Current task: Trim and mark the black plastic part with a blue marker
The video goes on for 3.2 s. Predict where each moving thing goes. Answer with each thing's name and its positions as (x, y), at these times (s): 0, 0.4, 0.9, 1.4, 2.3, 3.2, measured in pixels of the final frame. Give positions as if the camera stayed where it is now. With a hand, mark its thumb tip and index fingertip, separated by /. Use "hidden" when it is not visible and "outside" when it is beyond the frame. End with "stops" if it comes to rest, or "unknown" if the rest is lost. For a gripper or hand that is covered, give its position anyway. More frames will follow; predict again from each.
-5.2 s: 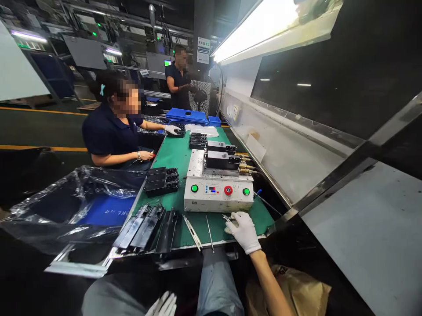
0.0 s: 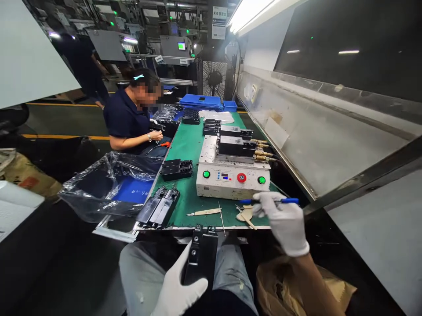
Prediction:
black plastic housing: (202, 262) (200, 266) (206, 264) (207, 263) (206, 257) (190, 224)
blue marker: hidden (239, 222) (229, 222) (227, 235) (218, 244) (215, 299)
left hand: (204, 274)/(192, 241) (203, 284)/(192, 245) (209, 285)/(203, 244) (215, 280)/(204, 239) (215, 268)/(203, 233) (193, 212)/(182, 200)

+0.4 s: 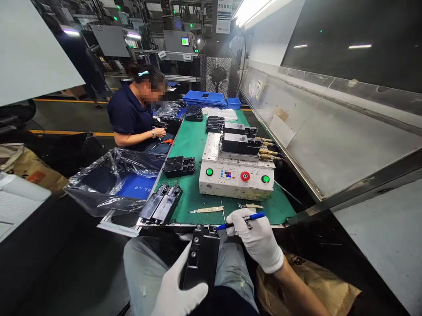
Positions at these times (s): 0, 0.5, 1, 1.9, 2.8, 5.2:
black plastic housing: (202, 262) (207, 261) (208, 259) (208, 253) (192, 220) (149, 273)
blue marker: (241, 220) (232, 220) (230, 233) (221, 242) (217, 295) (216, 217)
left hand: (204, 279)/(194, 241) (210, 281)/(205, 240) (216, 276)/(206, 236) (216, 265)/(205, 230) (195, 209)/(184, 197) (173, 254)/(175, 265)
right hand: (233, 212)/(231, 219) (223, 211)/(218, 222) (221, 224)/(219, 236) (214, 233)/(212, 245) (214, 285)/(202, 280) (208, 208)/(201, 215)

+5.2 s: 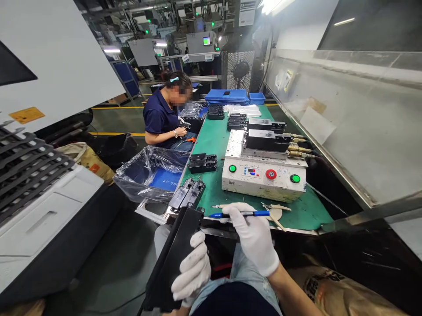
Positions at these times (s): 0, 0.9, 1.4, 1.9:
blue marker: (239, 214) (234, 206) (225, 204) (239, 203)
right hand: (229, 206)/(222, 212) (224, 202)/(219, 207) (219, 200)/(212, 205) (237, 199)/(231, 201)

